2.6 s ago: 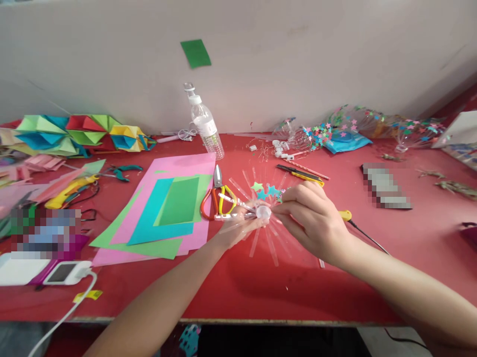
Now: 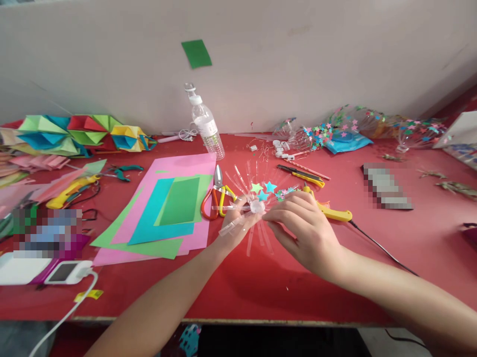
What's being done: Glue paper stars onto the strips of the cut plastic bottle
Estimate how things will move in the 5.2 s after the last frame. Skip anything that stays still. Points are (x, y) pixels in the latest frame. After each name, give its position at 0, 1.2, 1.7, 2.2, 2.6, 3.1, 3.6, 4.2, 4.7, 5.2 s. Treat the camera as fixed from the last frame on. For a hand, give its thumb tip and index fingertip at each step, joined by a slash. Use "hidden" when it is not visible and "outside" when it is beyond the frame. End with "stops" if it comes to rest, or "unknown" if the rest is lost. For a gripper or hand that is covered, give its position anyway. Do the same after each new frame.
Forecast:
clear plastic bottle top cut into strips: (257, 209) (258, 211) (258, 210) (258, 209) (262, 209) (261, 211) (261, 211) (234, 222) (243, 229) (257, 211)
right hand: (272, 221)/(264, 222) (292, 201)/(285, 204) (286, 208)/(279, 208) (285, 191)/(281, 183) (285, 194)/(281, 194) (280, 196)/(275, 194) (299, 186)/(298, 189) (290, 195)/(290, 198) (283, 196)/(279, 200) (278, 200)/(278, 204)

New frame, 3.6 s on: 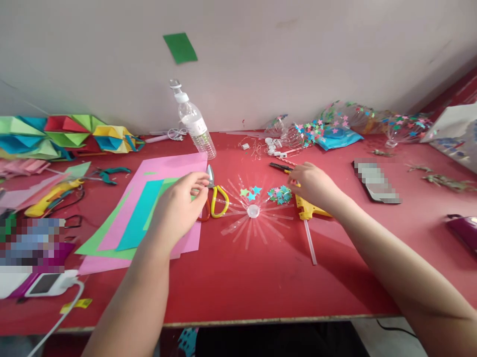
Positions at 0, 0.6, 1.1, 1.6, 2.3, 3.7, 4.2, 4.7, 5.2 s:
clear plastic bottle top cut into strips: (253, 211) (226, 224) (235, 230) (249, 211) (252, 203) stops
yellow hot glue gun: (309, 208) (309, 208) (309, 208) (309, 208) (309, 208) (305, 203) (320, 164) (278, 175) (275, 179)
blue paper star: (251, 196) hidden hidden hidden (251, 181) (245, 188) stops
blue paper star: hidden hidden hidden hidden hidden (228, 153) (235, 158) (239, 156) (243, 158)
left hand: (207, 190)/(211, 182) (219, 184)/(218, 187) (220, 215)/(224, 204) (227, 195)/(225, 198) (227, 185)/(226, 187) (231, 157)/(226, 167) (235, 159)/(235, 166) (235, 158)/(240, 165) (240, 158)/(243, 169)
right hand: (291, 184)/(290, 187) (283, 193)/(282, 196) (273, 196)/(269, 199) (269, 199)/(269, 203) (280, 179)/(280, 183) (319, 210)/(313, 205) (306, 178)/(307, 170) (270, 180)/(274, 187) (266, 183)/(268, 183)

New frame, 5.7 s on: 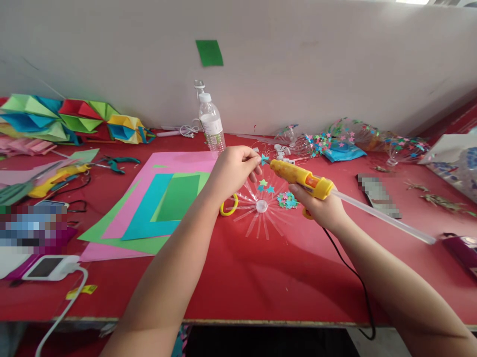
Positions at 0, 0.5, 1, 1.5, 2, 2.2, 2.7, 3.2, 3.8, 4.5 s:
clear plastic bottle top cut into strips: (262, 206) (262, 206) (262, 206) (262, 206) (262, 206) (262, 206) (262, 206) (262, 206) (267, 201) (273, 198)
yellow hot glue gun: (302, 179) (301, 179) (301, 180) (312, 170) (313, 202) (315, 197) stops
blue paper star: (261, 188) (261, 188) (261, 188) (261, 188) (261, 188) (261, 188) (261, 188) (261, 188) (265, 187) (277, 182)
blue paper star: (265, 160) (264, 160) (264, 159) (266, 157) (268, 186) (272, 190) (272, 190) (277, 193) (272, 207) (269, 216)
left hand: (261, 160)/(263, 169) (261, 160)/(262, 169) (260, 159)/(262, 169) (262, 159)/(263, 168) (264, 184)/(263, 193) (268, 190)/(266, 199) (274, 196)/(268, 204) (264, 201)/(261, 203) (269, 209)/(272, 204) (269, 201)/(275, 197)
right hand: (287, 185)/(294, 194) (286, 186)/(298, 196) (287, 185)/(292, 193) (298, 181)/(306, 180) (322, 209)/(315, 203) (315, 200)/(309, 193) (278, 196)/(276, 198) (284, 193)/(287, 197) (278, 209)/(281, 214) (275, 213)/(277, 217)

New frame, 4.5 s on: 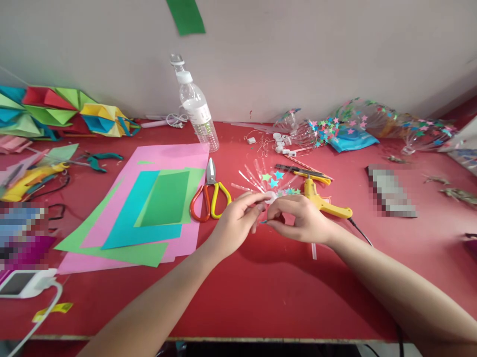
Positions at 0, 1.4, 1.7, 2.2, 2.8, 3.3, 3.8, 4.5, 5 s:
clear plastic bottle top cut into strips: (270, 198) (281, 197) (278, 196) (272, 197) (271, 196) (272, 197) (270, 197) (267, 197) (266, 200)
blue paper star: (264, 223) (287, 190) (283, 193) (279, 201) (269, 210) (269, 210) (269, 207) (267, 208) (262, 204)
left hand: (264, 205)/(272, 198) (291, 221)/(293, 196) (287, 225)/(289, 201) (269, 208)/(263, 199) (266, 205)/(259, 202) (267, 209)/(259, 202) (267, 209)/(259, 202) (265, 207)/(257, 201) (262, 201)/(253, 196)
right hand: (271, 220)/(273, 225) (291, 187)/(295, 193) (285, 189)/(291, 194) (282, 203)/(284, 205) (277, 218)/(276, 220) (277, 214)/(274, 217) (276, 209)/(279, 213) (274, 211)/(281, 212) (272, 207)/(275, 206)

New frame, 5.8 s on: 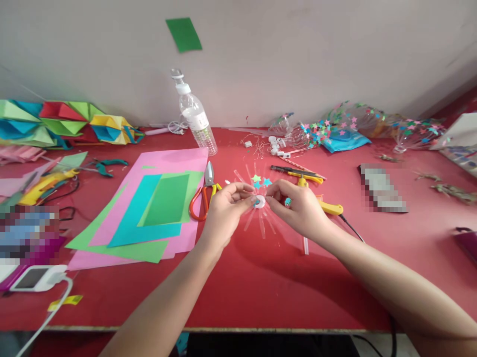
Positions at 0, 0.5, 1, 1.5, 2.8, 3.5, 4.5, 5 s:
left hand: (260, 196)/(252, 191) (257, 200)/(247, 191) (255, 201)/(247, 192) (253, 202)/(242, 191) (242, 194)/(245, 187) (250, 201)/(255, 194) (249, 201)/(255, 192) (246, 203)/(253, 193)
right hand: (269, 199)/(269, 201) (269, 201)/(268, 203) (272, 199)/(271, 201) (270, 200)/(269, 201) (272, 196)/(264, 193) (257, 207)/(259, 201) (259, 206)/(258, 203) (283, 189)/(278, 191)

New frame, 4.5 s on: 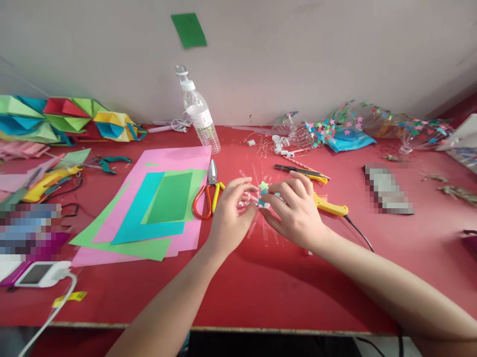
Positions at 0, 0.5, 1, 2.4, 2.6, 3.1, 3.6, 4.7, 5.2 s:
blue paper star: hidden (263, 187) (254, 183) (254, 183) (254, 183) (254, 183) (254, 183) hidden hidden
blue paper star: (261, 202) (264, 194) (250, 191) (250, 191) (250, 191) (250, 191) (250, 191) hidden hidden
left hand: (253, 200)/(260, 191) (251, 202)/(258, 192) (240, 194)/(247, 188) (239, 190)/(241, 190) (241, 191)/(244, 186) (239, 191)/(244, 186) (239, 192)/(245, 187) (249, 201)/(258, 201) (254, 204)/(262, 205)
right hand: (264, 205)/(263, 203) (289, 188)/(284, 191) (297, 184)/(295, 181) (292, 191)/(293, 192) (289, 192)/(289, 189) (288, 191)/(289, 194) (291, 190)/(291, 192) (294, 187)/(295, 193) (296, 187)/(294, 191)

